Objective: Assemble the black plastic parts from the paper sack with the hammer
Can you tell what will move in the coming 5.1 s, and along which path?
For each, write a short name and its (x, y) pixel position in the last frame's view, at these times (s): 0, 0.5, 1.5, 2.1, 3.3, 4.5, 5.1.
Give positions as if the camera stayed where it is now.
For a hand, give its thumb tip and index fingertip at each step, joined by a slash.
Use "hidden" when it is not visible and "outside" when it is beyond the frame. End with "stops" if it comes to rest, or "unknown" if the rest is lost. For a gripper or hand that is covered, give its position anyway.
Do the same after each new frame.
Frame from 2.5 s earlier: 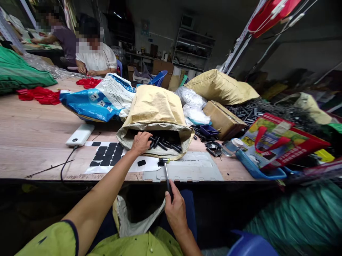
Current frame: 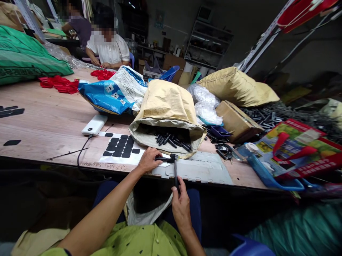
black plastic part: (163, 159) (163, 155) (166, 183) hidden hidden hidden hidden
left hand: (161, 161)/(162, 158) (161, 152)/(160, 159) (163, 185)/(164, 181) (167, 189)/(165, 191) (162, 161)/(161, 158) (161, 161)/(161, 157) (161, 156)/(160, 158)
right hand: (175, 187)/(178, 176) (176, 186)/(177, 181) (178, 189)/(170, 190) (178, 189)/(171, 191) (179, 191)/(174, 189) (172, 186)/(168, 184) (176, 186)/(170, 186)

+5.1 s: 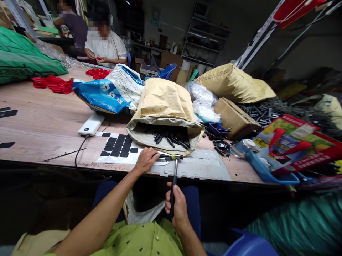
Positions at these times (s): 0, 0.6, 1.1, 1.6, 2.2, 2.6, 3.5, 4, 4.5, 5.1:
small hammer with black grip: (175, 178) (175, 178) (175, 177) (175, 176) (175, 177) (175, 177) (171, 175) (168, 173) (166, 173) (174, 177)
black plastic part: (162, 156) (161, 156) (159, 186) hidden hidden hidden hidden hidden hidden hidden
left hand: (159, 154)/(159, 157) (159, 153)/(156, 158) (156, 186)/(155, 185) (157, 186)/(155, 183) (167, 152)/(171, 149) (171, 146)/(170, 147) (162, 159)/(162, 156) (161, 160)/(162, 156) (161, 160)/(161, 152) (160, 160)/(162, 153)

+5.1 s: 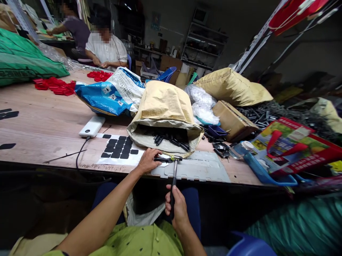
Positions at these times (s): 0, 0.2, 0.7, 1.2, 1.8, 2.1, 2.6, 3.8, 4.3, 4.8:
black plastic part: (162, 159) (162, 159) (164, 170) hidden hidden hidden hidden hidden hidden hidden
black plastic part: hidden hidden hidden hidden (161, 141) (162, 142) (161, 160) (160, 159) (160, 159) (164, 168)
left hand: (160, 162)/(162, 155) (161, 161)/(162, 157) (162, 172)/(163, 172) (149, 194)/(148, 196) (163, 144)/(161, 143) (161, 144)/(160, 144) (160, 161)/(160, 158) (159, 160)/(160, 157) (160, 158)/(160, 158) (161, 169)/(161, 170)

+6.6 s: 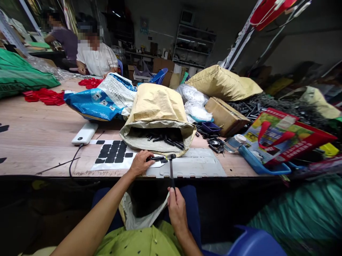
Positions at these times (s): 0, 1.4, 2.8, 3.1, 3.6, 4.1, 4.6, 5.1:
black plastic part: hidden hidden hidden (159, 139) (159, 150) (158, 159) stops
left hand: (154, 160)/(154, 157) (153, 160)/(154, 156) (164, 184)/(163, 186) (160, 141)/(158, 139) (158, 152)/(157, 150) (156, 161)/(157, 159) stops

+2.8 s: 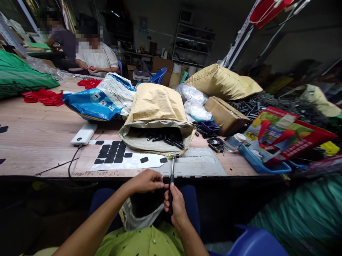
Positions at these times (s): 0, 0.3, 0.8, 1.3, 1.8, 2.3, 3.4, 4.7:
black plastic part: hidden (158, 138) (158, 149) (157, 159) (156, 158) (157, 159) (155, 180) hidden
left hand: (163, 184)/(162, 186) (159, 140)/(157, 138) (157, 152)/(156, 150) (156, 161)/(156, 159) (155, 160)/(156, 159) (155, 160)/(156, 158) (154, 182)/(155, 180) (149, 145)/(149, 144)
right hand: (172, 182)/(166, 187) (172, 182)/(166, 187) (172, 182)/(166, 187) (171, 186)/(168, 187) (168, 188)/(167, 183) (167, 185)/(164, 185) (171, 182)/(165, 187) (172, 183)/(166, 188)

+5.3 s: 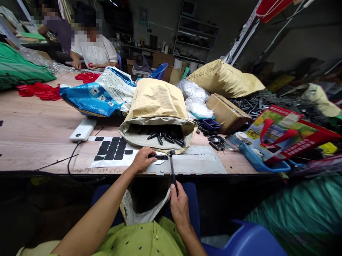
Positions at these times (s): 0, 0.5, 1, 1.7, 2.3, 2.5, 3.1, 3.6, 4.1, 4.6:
small hammer with black grip: (173, 171) (169, 171) (163, 173) (173, 174) (174, 174) (174, 174) (174, 173) (174, 174) (172, 173) (169, 172)
black plastic part: (157, 156) (156, 157) (153, 155) (156, 156) (160, 172) hidden hidden hidden hidden hidden
black plastic part: hidden hidden hidden hidden hidden hidden hidden (156, 137) (158, 157) (156, 156)
left hand: (156, 158)/(156, 155) (155, 159)/(156, 156) (155, 159)/(155, 156) (156, 158)/(156, 155) (158, 174)/(159, 173) (154, 194)/(154, 193) (161, 146)/(159, 146) (155, 141)/(154, 140) (157, 158)/(158, 156) (157, 158)/(157, 155)
right hand: (172, 185)/(171, 180) (170, 185)/(170, 177) (165, 186)/(164, 180) (173, 179)/(168, 181) stops

